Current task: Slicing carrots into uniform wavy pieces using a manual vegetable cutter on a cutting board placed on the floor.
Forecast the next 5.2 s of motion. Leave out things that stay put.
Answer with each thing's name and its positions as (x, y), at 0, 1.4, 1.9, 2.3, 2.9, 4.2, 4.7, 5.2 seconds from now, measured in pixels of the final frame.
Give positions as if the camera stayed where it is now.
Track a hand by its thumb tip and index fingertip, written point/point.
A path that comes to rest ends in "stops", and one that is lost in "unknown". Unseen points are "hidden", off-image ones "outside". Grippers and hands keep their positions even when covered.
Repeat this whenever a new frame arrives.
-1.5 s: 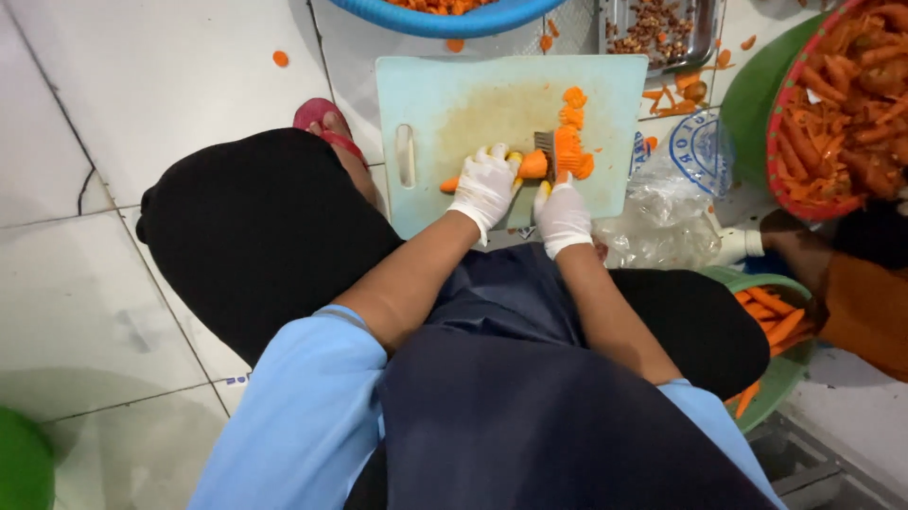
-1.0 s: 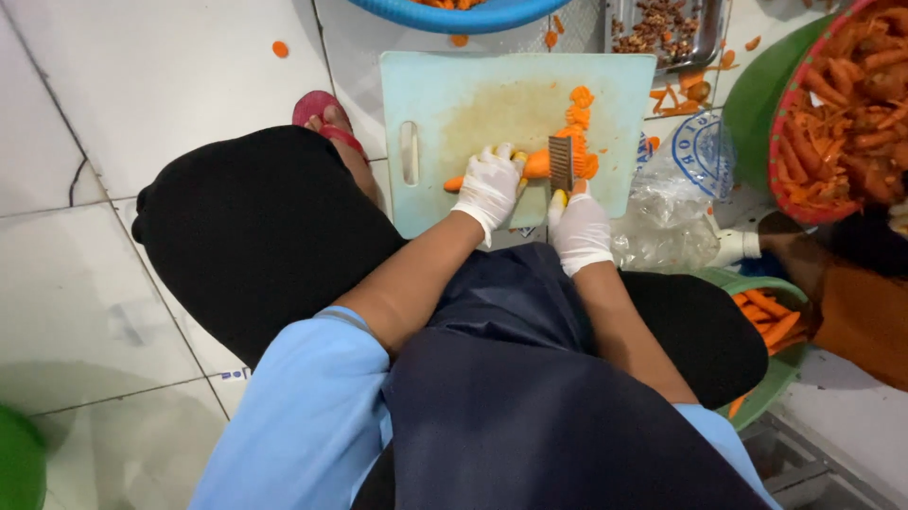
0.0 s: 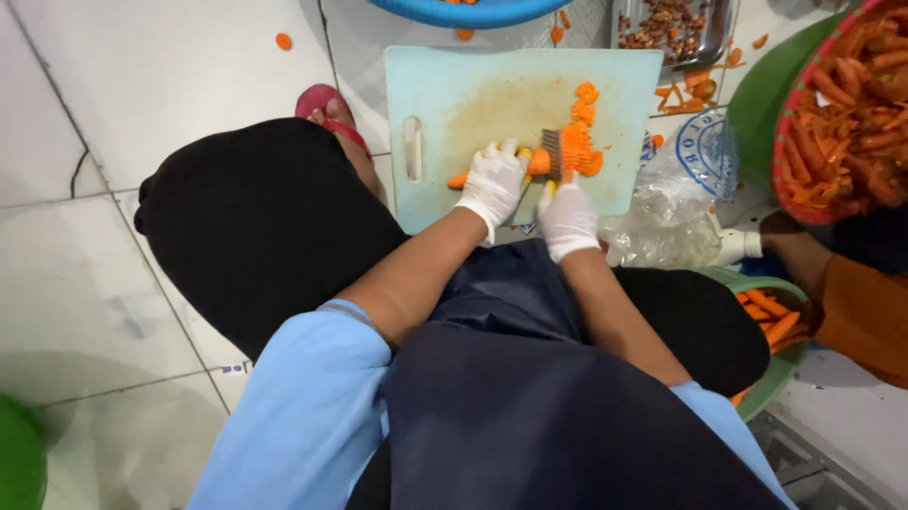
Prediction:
left hand: (528, 174)/(522, 158) (529, 175)/(525, 159) (529, 173)/(524, 156) (533, 174)/(529, 155) (534, 175)/(528, 154) (516, 167)/(514, 159) (517, 155)/(511, 162) (519, 159)/(513, 160)
right hand: (550, 182)/(563, 188) (553, 187)/(564, 209) (554, 184)/(571, 189) (551, 186)/(573, 181) (551, 185)/(564, 203) (552, 171)/(573, 168) (557, 183)/(576, 181) (559, 185)/(579, 178)

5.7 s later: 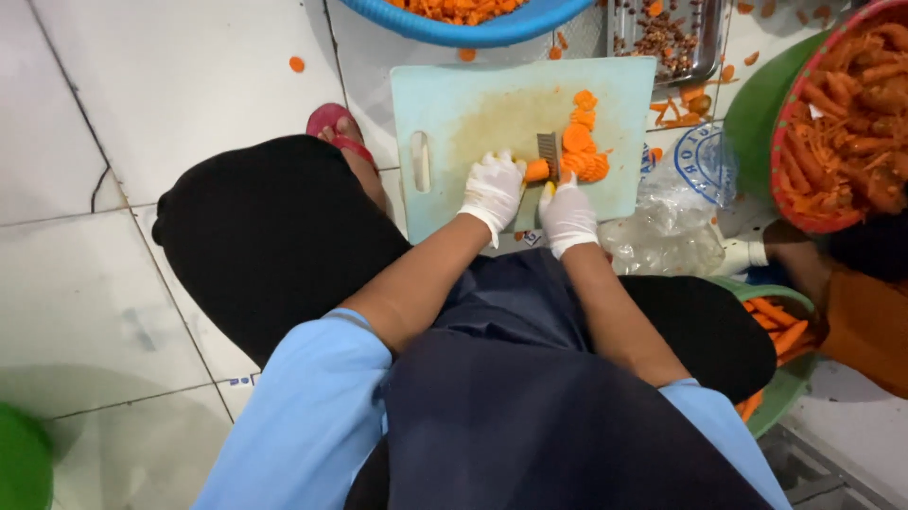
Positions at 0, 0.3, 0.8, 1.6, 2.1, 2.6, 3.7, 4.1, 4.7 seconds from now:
wavy cutter with yellow handle: (548, 160) (560, 168) (554, 163) (540, 163) (571, 165) (570, 163) (549, 163) stops
right hand: (550, 184)/(569, 179) (559, 194)/(578, 186) (551, 184)/(566, 192) (542, 188)/(561, 187) (565, 187)/(583, 195) (562, 183)/(575, 201) (550, 187)/(569, 183) (547, 188)/(565, 183) (543, 183)/(559, 187)

